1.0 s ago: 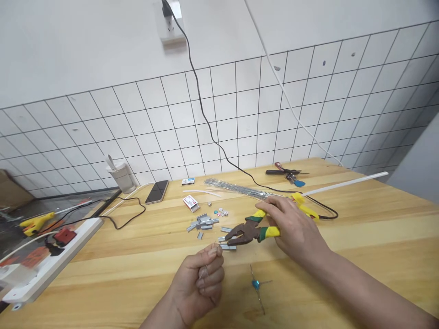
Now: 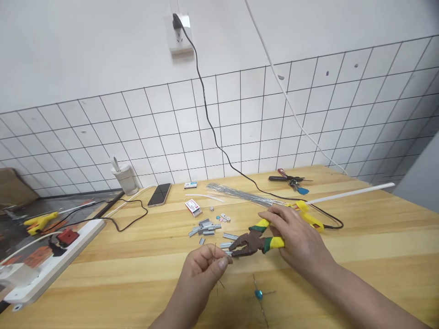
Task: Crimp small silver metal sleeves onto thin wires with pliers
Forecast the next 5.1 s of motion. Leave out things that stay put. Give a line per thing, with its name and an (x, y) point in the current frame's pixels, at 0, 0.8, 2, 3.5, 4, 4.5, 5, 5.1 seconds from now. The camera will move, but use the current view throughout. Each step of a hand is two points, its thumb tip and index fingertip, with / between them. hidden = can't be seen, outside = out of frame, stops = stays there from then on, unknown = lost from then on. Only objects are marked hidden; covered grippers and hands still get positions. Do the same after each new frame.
left hand: (228, 257)/(227, 264) (227, 252)/(223, 261) (227, 254)/(224, 261) (225, 250)/(220, 262) (227, 255)/(224, 266) (229, 263)/(225, 273) (223, 254)/(218, 264) (223, 254)/(217, 262)
right hand: (284, 231)/(261, 216) (287, 235)/(262, 219) (288, 229)/(267, 225) (287, 241)/(261, 225) (289, 230)/(267, 225) (285, 223)/(267, 222) (292, 236)/(264, 225) (293, 240)/(264, 224)

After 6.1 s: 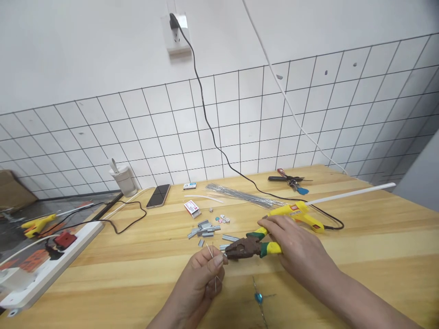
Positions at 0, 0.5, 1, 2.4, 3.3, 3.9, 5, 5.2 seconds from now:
yellow and green handled pliers: (263, 249) (262, 249) (270, 242) (262, 248) stops
right hand: (293, 247)/(261, 226) (291, 246)/(260, 230) (296, 235)/(266, 219) (281, 236)/(260, 226) (291, 245)/(261, 224) (285, 238)/(262, 229) (289, 245)/(262, 229) (286, 243)/(261, 229)

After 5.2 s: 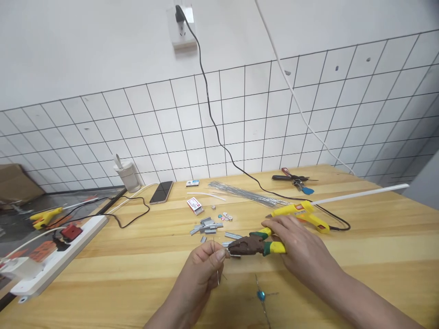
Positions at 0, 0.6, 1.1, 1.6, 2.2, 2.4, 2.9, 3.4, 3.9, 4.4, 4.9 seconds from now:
yellow and green handled pliers: (266, 247) (266, 247) (266, 247) (265, 254) (267, 246) (267, 243) (266, 244) (265, 249) (271, 252) (267, 242) (268, 238)
thin crossed wires with silver sleeve: (220, 254) (221, 254) (222, 255) (223, 257) (220, 252) (221, 252) (222, 255) (223, 254) (223, 260) (216, 254) (218, 267)
left hand: (224, 248)/(223, 260) (224, 248)/(223, 260) (226, 250)/(223, 260) (227, 255)/(223, 270) (226, 247)/(224, 256) (227, 247)/(224, 257) (230, 249)/(227, 260) (228, 254)/(226, 264) (228, 259)/(226, 267) (222, 246)/(222, 255) (226, 253)/(221, 263)
right hand: (289, 242)/(264, 227) (293, 247)/(264, 227) (289, 242)/(264, 228) (295, 254)/(269, 250) (297, 242)/(268, 224) (299, 240)/(269, 222) (298, 242)/(268, 222) (293, 241)/(270, 235) (294, 253)/(276, 253) (298, 240)/(267, 216) (296, 224)/(267, 203)

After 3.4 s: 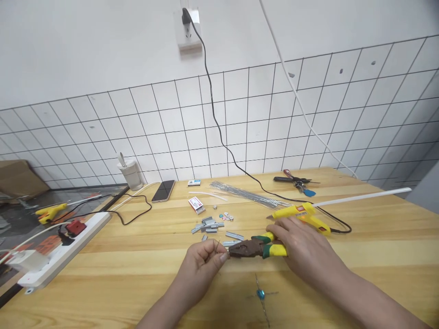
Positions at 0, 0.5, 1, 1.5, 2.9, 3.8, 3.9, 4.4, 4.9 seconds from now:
yellow and green handled pliers: (265, 249) (271, 252) (267, 243) (268, 238) (269, 247) stops
thin crossed wires with silver sleeve: (224, 252) (224, 258) (216, 252) (219, 265) (224, 260) (226, 257) stops
left hand: (229, 252)/(226, 263) (229, 257)/(227, 265) (222, 245)/(223, 253) (227, 251)/(221, 261) (232, 254)/(229, 262) (233, 255)/(230, 265) stops
right hand: (293, 242)/(270, 236) (294, 254)/(276, 253) (298, 241)/(268, 216) (297, 225)/(268, 203) (298, 244)/(267, 235) (301, 228)/(271, 210) (301, 228)/(271, 210) (300, 233)/(269, 211) (296, 234)/(270, 222)

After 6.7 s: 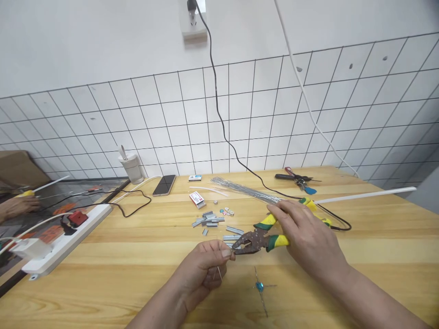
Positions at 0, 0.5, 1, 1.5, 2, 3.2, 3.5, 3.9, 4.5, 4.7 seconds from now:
yellow and green handled pliers: (270, 241) (270, 243) (268, 247) (277, 246) (284, 245) (296, 250) stops
thin crossed wires with silver sleeve: (222, 259) (224, 260) (226, 254) (215, 245) (217, 245) (230, 250) (231, 247) (229, 245) stops
left hand: (231, 252)/(227, 260) (233, 255)/(228, 263) (226, 253)/(226, 267) (219, 235)/(222, 245) (223, 236)/(223, 250) (222, 232)/(236, 253) (231, 245)/(234, 252) (232, 250)/(233, 248) (230, 248)/(232, 249) (228, 244)/(232, 251)
right hand: (296, 223)/(271, 208) (297, 223)/(271, 210) (296, 236)/(275, 235) unknown

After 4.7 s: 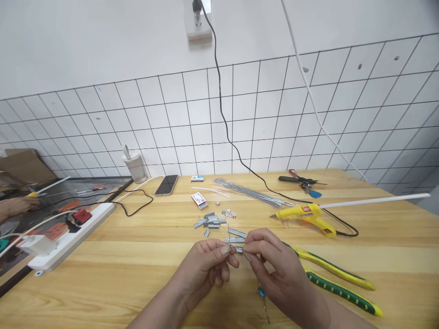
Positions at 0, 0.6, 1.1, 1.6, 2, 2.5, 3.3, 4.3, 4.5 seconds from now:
thin crossed wires with silver sleeve: (232, 247) (234, 249) (231, 249) (236, 251) (236, 262) (237, 260) (238, 260) (230, 247) (232, 249)
left hand: (230, 247)/(234, 254) (231, 248)/(233, 252) (228, 244)/(228, 252) (235, 253)/(232, 267) (236, 257)/(241, 268) (237, 258)/(241, 266) (241, 262)/(243, 267) (231, 242)/(237, 254) (233, 244)/(234, 265)
right hand: (253, 254)/(246, 257) (251, 258)/(244, 263) (244, 267)/(238, 260) (246, 247)/(239, 245) (241, 250)/(243, 253) (243, 249)/(244, 254) (242, 248)/(246, 258) (236, 251)/(239, 256) (234, 255)/(238, 262)

